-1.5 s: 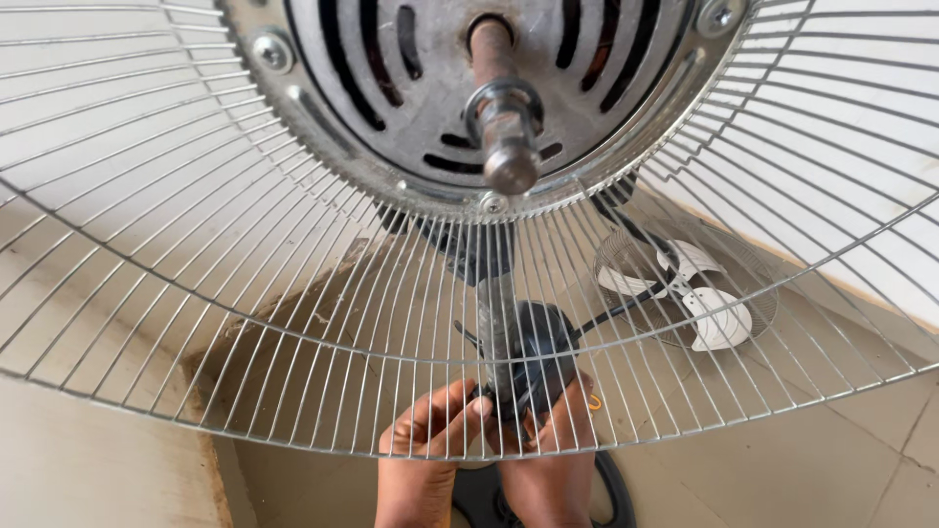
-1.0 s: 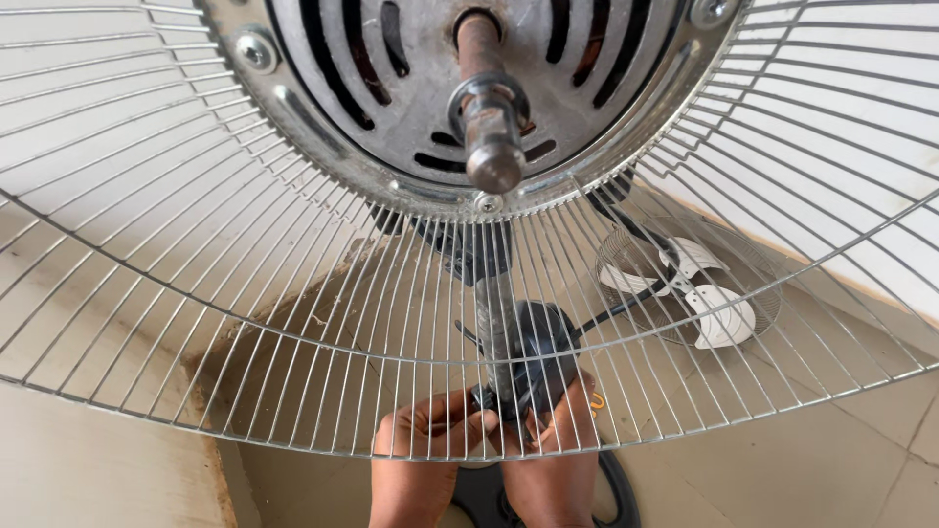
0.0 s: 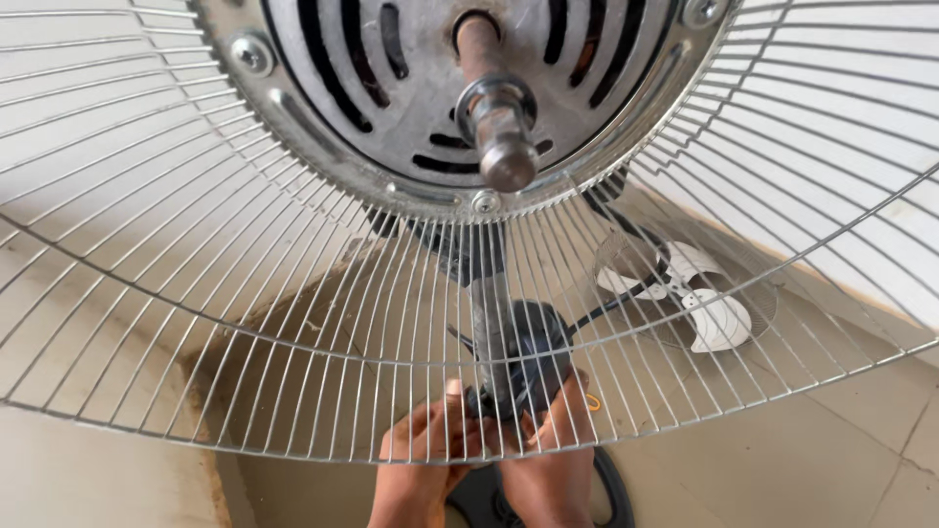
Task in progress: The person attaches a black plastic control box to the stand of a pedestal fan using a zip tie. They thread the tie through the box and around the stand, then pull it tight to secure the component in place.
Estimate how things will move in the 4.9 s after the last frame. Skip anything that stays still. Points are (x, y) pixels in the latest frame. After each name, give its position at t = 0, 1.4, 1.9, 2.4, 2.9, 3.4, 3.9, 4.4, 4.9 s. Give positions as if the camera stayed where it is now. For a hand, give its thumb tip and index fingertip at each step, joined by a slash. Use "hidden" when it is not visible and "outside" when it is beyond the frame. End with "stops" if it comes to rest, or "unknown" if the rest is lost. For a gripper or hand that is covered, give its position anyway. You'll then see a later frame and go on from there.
left hand: (453, 391)/(467, 410) (474, 415)/(463, 398) (471, 392)/(484, 409) (472, 394)/(463, 382) (456, 389)/(451, 369) (482, 410)/(467, 378) (475, 398)/(468, 377) (453, 388)/(421, 362) (451, 387)/(446, 367)
right hand: (484, 417)/(541, 366) (474, 405)/(540, 360) (495, 412)/(550, 359) (540, 393)/(538, 352) (529, 405)/(535, 365) (545, 405)/(541, 325) (549, 405)/(528, 338) (541, 412)/(526, 332) (540, 416)/(525, 340)

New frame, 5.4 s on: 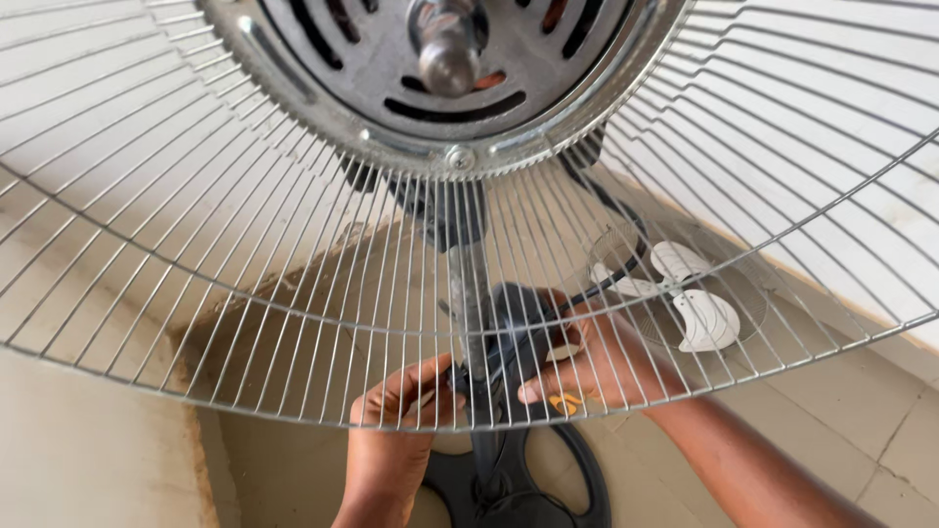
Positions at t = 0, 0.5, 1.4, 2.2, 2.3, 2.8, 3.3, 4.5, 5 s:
left hand: (453, 392)/(450, 366) (449, 374)/(456, 377) (449, 374)/(429, 348) (453, 380)/(463, 380) (451, 377)/(456, 364) (459, 383)/(453, 363) (461, 385)/(457, 360) (446, 379)/(446, 366) (426, 379)/(410, 352)
right hand: (525, 400)/(514, 303) (522, 399)/(509, 305) (445, 376)/(525, 328) (452, 379)/(523, 328) (451, 375)/(532, 324) (448, 377)/(519, 322) (452, 378)/(525, 329) (448, 375)/(524, 325) (443, 385)/(533, 320)

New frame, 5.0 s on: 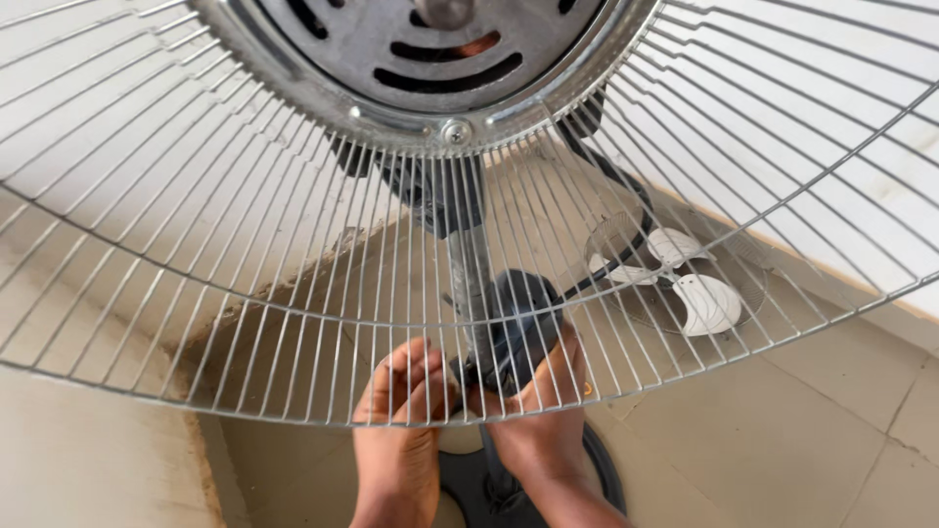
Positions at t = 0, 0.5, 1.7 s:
black plastic control box: (522, 327) (525, 316) (597, 489)
black knob screw: (456, 373) (410, 423) outside
left hand: (438, 375)/(421, 349) (402, 423)/(402, 410) outside
right hand: (456, 380)/(543, 312) (489, 377)/(526, 305) outside/(616, 508)

